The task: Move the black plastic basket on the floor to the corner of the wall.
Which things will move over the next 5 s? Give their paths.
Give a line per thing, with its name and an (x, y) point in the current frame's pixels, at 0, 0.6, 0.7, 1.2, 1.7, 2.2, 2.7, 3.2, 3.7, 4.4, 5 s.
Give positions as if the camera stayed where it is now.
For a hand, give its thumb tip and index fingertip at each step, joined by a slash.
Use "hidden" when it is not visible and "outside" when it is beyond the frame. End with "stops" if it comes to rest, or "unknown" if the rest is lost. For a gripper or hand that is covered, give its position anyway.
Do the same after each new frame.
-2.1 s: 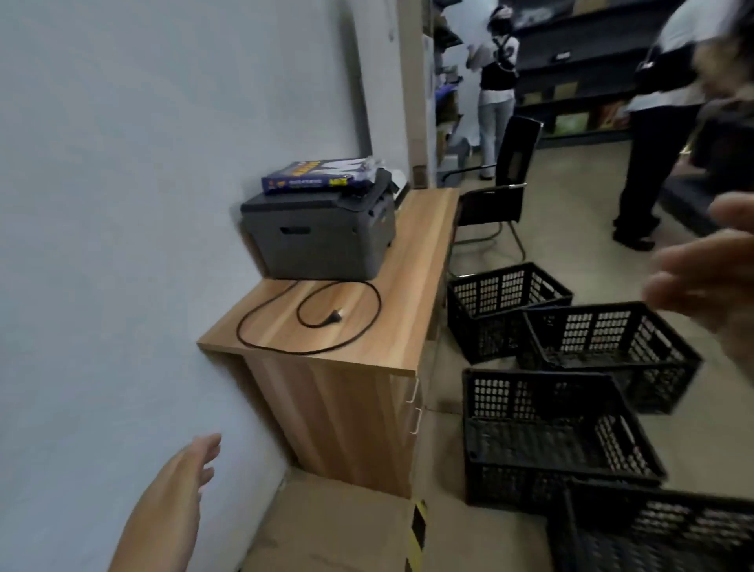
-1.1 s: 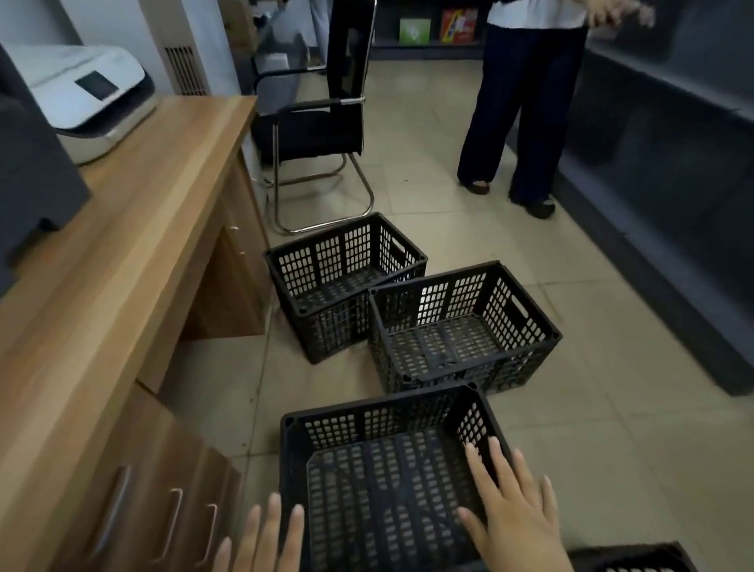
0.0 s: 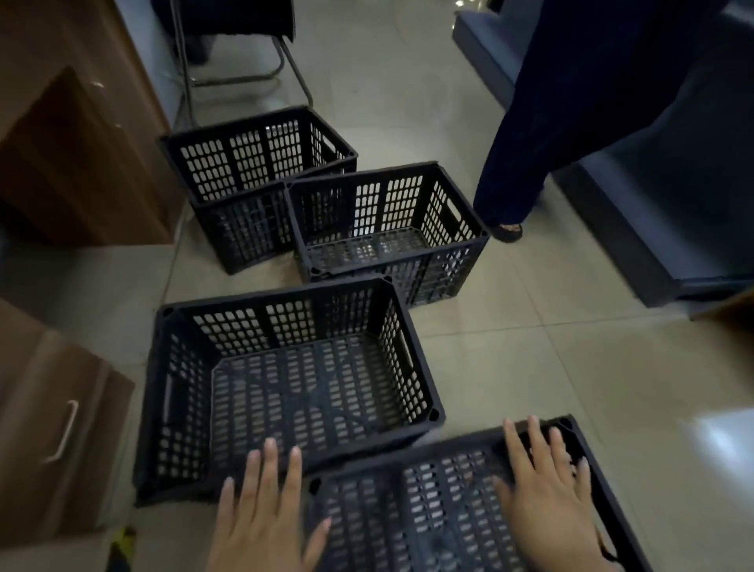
black plastic basket: (454, 513) (481, 568) outside outside hidden hidden hidden hidden hidden hidden hidden
left hand: (334, 507)/(299, 443) outside/(327, 532) outside/(328, 536) outside unknown
right hand: (489, 459)/(512, 404) (599, 530)/(594, 469) (599, 536)/(591, 471) outside/(527, 520) outside unknown

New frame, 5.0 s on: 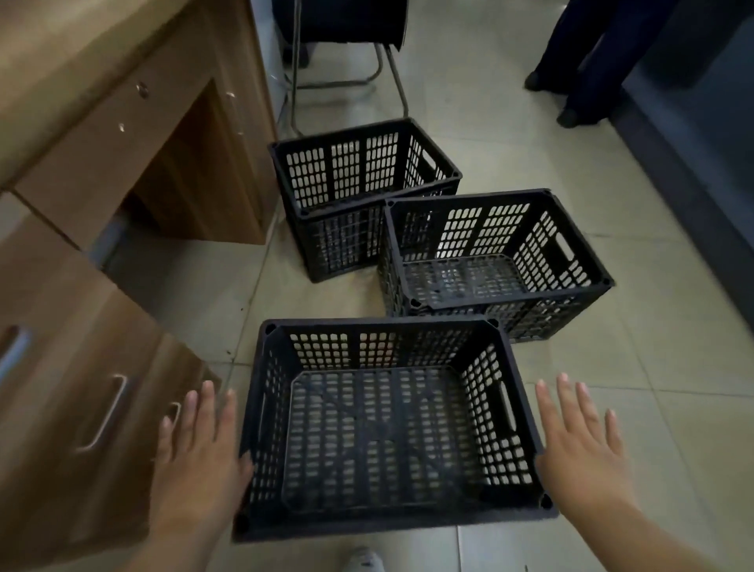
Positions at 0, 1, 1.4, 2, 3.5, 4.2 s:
black plastic basket: (383, 425) (375, 443) (341, 478) outside outside outside
left hand: (257, 432)/(224, 379) (239, 433)/(248, 372) (152, 545)/(126, 483) outside outside outside
right hand: (543, 436)/(550, 368) (510, 412)/(493, 364) (476, 413)/(449, 366) outside outside outside

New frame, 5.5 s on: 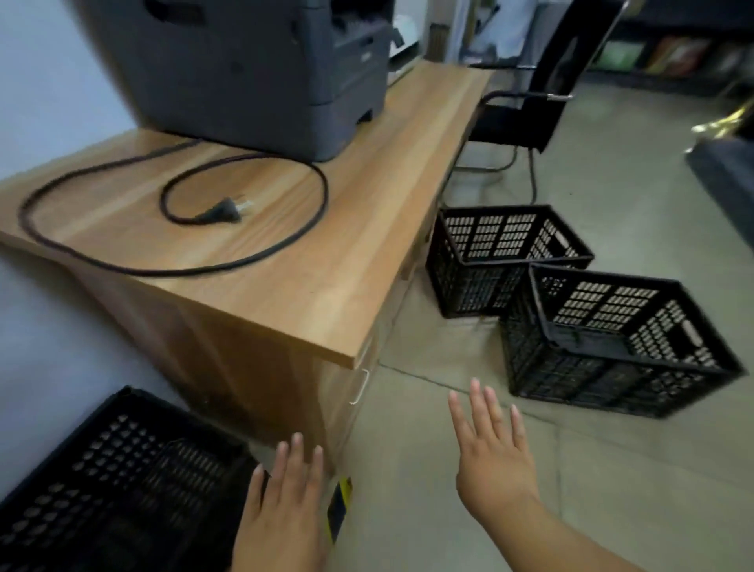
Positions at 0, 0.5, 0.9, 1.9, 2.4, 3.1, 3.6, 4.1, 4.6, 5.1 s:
black plastic basket: (613, 342) (613, 342) (613, 342) (602, 332) (586, 321) (534, 423) outside hidden hidden hidden
left hand: (311, 526)/(308, 446) (569, 372)/(554, 336) (568, 337)/(564, 300) (529, 313)/(537, 294) (523, 300)/(514, 290) outside/(486, 502) unknown
right hand: (479, 486)/(459, 383) (730, 384)/(714, 321) (735, 313)/(746, 271) (693, 319)/(680, 298) (674, 301)/(650, 279) (581, 331)/(555, 308) outside outside outside outside

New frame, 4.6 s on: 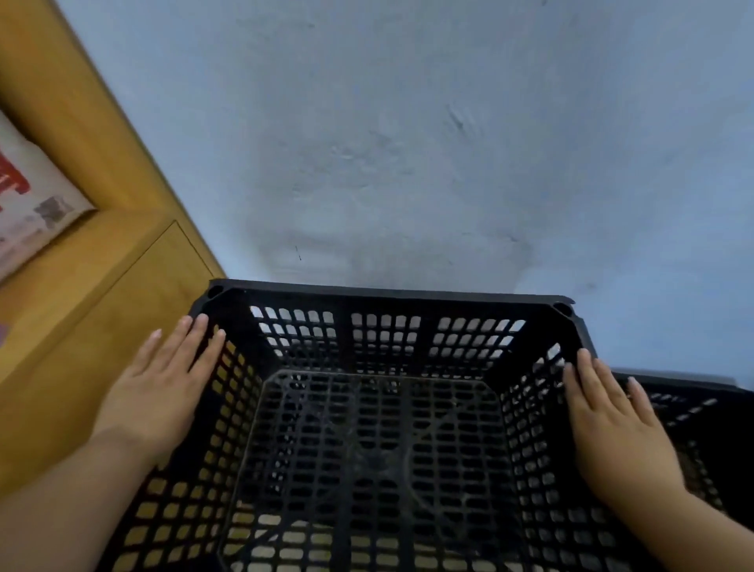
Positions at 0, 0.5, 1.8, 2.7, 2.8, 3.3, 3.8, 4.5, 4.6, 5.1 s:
black plastic basket: (377, 436) (348, 365) hidden hidden hidden hidden hidden hidden hidden hidden
left hand: (183, 394)/(214, 321) (195, 349)/(233, 292) outside unknown
right hand: (595, 438)/(576, 375) (507, 361)/(498, 308) unknown

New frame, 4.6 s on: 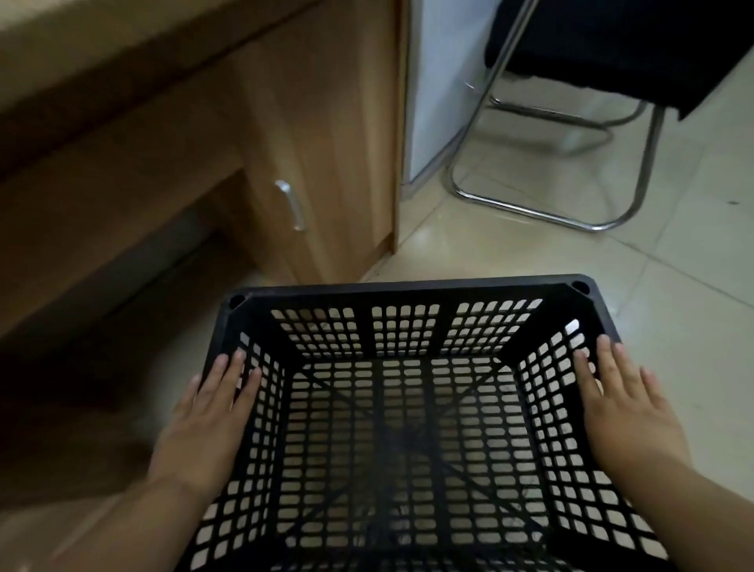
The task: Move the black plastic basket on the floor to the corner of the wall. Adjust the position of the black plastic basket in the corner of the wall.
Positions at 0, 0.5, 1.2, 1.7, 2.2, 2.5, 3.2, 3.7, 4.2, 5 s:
black plastic basket: (406, 430) outside hidden hidden hidden hidden outside hidden hidden hidden
left hand: (250, 406)/(250, 348) outside unknown
right hand: (607, 399)/(587, 335) outside/(322, 550) unknown

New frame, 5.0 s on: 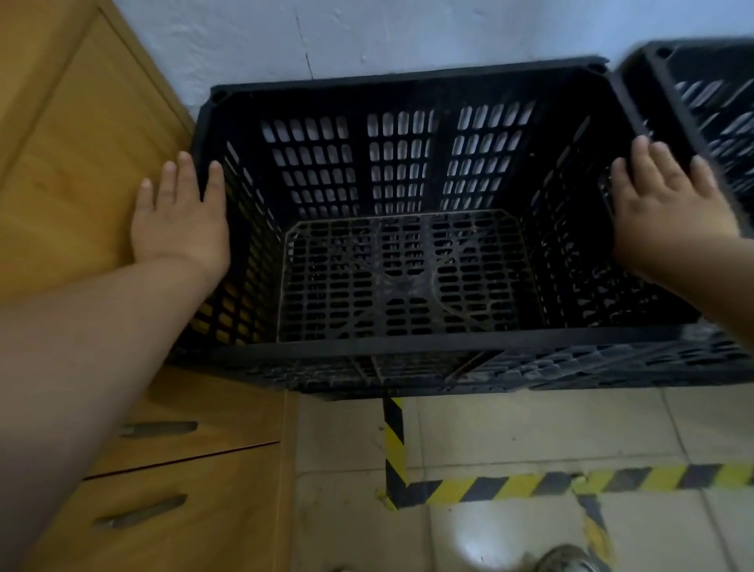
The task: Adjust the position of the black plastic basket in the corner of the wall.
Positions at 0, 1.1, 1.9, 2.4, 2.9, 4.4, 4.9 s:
black plastic basket: (406, 242) (420, 250) (432, 251) (418, 251) (424, 251) (406, 243) (404, 244)
left hand: (212, 229)/(209, 155) (223, 240)/(232, 162) (236, 236)/(243, 150) (217, 240)/(223, 158) (226, 237)/(234, 153) (231, 246)/(224, 163) (231, 273)/(215, 162)
right hand: (626, 218)/(622, 149) (639, 174)/(629, 123) (669, 181)/(648, 123) (637, 182)/(615, 128) (658, 194)/(635, 128) (642, 175)/(609, 111) (639, 173)/(620, 103)

